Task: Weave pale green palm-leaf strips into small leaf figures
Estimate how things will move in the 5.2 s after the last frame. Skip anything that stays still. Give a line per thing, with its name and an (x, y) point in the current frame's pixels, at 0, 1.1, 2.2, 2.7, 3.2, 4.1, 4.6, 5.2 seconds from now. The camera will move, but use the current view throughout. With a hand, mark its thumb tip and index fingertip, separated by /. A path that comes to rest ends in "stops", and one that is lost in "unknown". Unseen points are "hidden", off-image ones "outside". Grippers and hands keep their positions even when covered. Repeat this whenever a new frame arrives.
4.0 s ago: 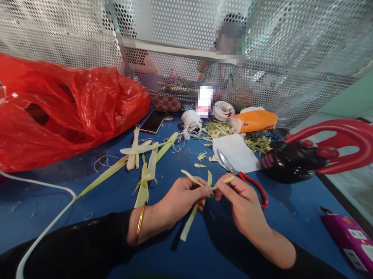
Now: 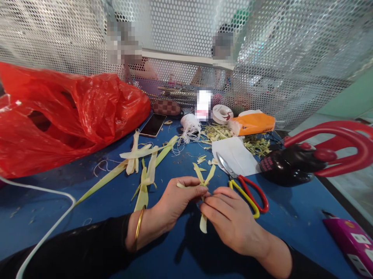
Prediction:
left hand: (210, 190)/(208, 194) (213, 193)/(209, 200) (206, 179)/(211, 193) (210, 187)/(212, 190) (206, 185)/(210, 187) (201, 183)/(205, 187) (202, 186)/(205, 191) (201, 187)/(205, 190)
right hand: (209, 212)/(197, 210) (214, 185)/(216, 196) (223, 175)/(219, 171) (208, 187)/(210, 197) (204, 189)/(208, 195) (232, 163)/(230, 167) (213, 126)/(215, 121) (227, 131)/(228, 126)

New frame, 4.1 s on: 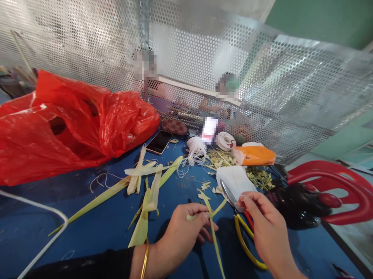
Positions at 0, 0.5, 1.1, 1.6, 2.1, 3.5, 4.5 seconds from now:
woven pale green palm-leaf strips: (211, 216) (212, 222) (212, 221) (213, 221) (215, 225) (212, 213) (218, 226)
left hand: (211, 215)/(214, 220) (213, 219)/(215, 225) (211, 220)/(214, 224) (214, 219)/(218, 225) (218, 225)/(218, 231) (214, 209)/(211, 214) (222, 225)/(221, 224)
right hand: (243, 196)/(241, 199) (220, 151)/(222, 147) (238, 161)/(238, 155) (223, 215)/(218, 207) (217, 218)/(219, 228) (218, 231)/(219, 246) (239, 224)/(234, 218)

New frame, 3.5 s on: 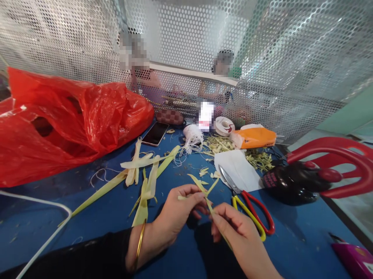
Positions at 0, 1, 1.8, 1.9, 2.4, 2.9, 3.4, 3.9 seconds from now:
woven pale green palm-leaf strips: (206, 197) (211, 208) (218, 217) (221, 216) (223, 237) (217, 226) (213, 212) (212, 212)
left hand: (207, 193)/(206, 198) (216, 207)/(216, 206) (226, 220)/(225, 220) (229, 223)/(229, 216) (229, 225)/(226, 224) (223, 219)/(223, 230) (218, 203)/(220, 209) (218, 207)/(219, 208)
right hand: (212, 213)/(213, 226) (232, 205)/(227, 200) (224, 205)/(224, 209) (232, 202)/(230, 206) (221, 209)/(223, 222) (233, 220)/(231, 221) (225, 225)/(215, 226) (222, 223)/(209, 220)

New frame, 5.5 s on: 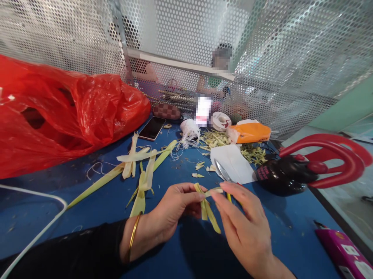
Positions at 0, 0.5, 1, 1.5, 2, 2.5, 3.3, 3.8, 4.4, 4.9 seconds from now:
woven pale green palm-leaf strips: (205, 198) (206, 202) (210, 203) (209, 200) (207, 195) (205, 195) (207, 196) (209, 198) stops
left hand: (209, 196)/(208, 195) (214, 205)/(212, 203) (218, 212)/(219, 210) (215, 209)/(221, 210) (212, 197)/(212, 205) (209, 196)/(210, 198) (208, 198)/(211, 199) (210, 201)/(208, 197) (211, 201)/(210, 200) (211, 202)/(212, 201)
right hand: (223, 202)/(212, 192) (218, 206)/(211, 208) (215, 201)/(217, 210) (212, 200)/(215, 214) (218, 202)/(214, 204) (222, 207)/(213, 203) (216, 207)/(208, 210) (213, 203)/(219, 218) stops

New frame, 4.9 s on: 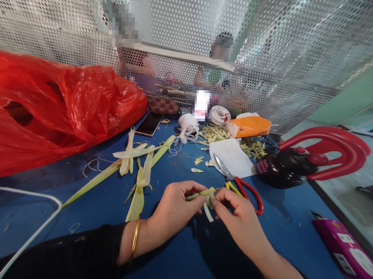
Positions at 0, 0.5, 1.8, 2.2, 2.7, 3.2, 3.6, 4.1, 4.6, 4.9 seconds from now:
woven pale green palm-leaf strips: (209, 195) (210, 195) (209, 194) (210, 197) (209, 195) (211, 209) (214, 219) (215, 224) (215, 216) (215, 216)
left hand: (209, 197)/(211, 196) (208, 198)/(210, 196) (208, 196)/(210, 195) (209, 199)/(212, 200) (207, 199)/(212, 199) (210, 210)/(215, 211) (210, 221)/(216, 225) (212, 227)/(217, 236) (221, 224)/(216, 227) (222, 227)/(215, 230)
right hand: (212, 198)/(218, 212) (213, 199)/(220, 212) (212, 196)/(219, 212) (213, 201)/(219, 214) (211, 196)/(214, 205) (216, 196)/(216, 205) (216, 197)/(218, 207) (216, 191)/(218, 205) (215, 192)/(216, 201) (216, 195)/(216, 204)

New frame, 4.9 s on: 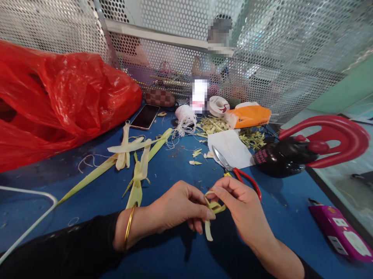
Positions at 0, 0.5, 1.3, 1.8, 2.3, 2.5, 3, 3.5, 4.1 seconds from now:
woven pale green palm-leaf strips: (212, 206) (206, 193) (203, 184) (201, 181) (198, 179) (201, 183) stops
left hand: (219, 216)/(212, 220) (213, 200)/(210, 200) (208, 189)/(209, 191) (204, 184)/(205, 191) (203, 182)/(204, 188) (207, 186)/(206, 191) (210, 189)/(210, 193) (207, 186)/(206, 186) (205, 179)/(204, 183)
right hand: (213, 186)/(213, 195) (210, 186)/(209, 187) (216, 183)/(215, 188) (207, 198)/(216, 214) (212, 191)/(214, 194) (202, 206)/(191, 201) (200, 206)/(188, 201) (204, 230)/(188, 220) (211, 223)/(199, 214)

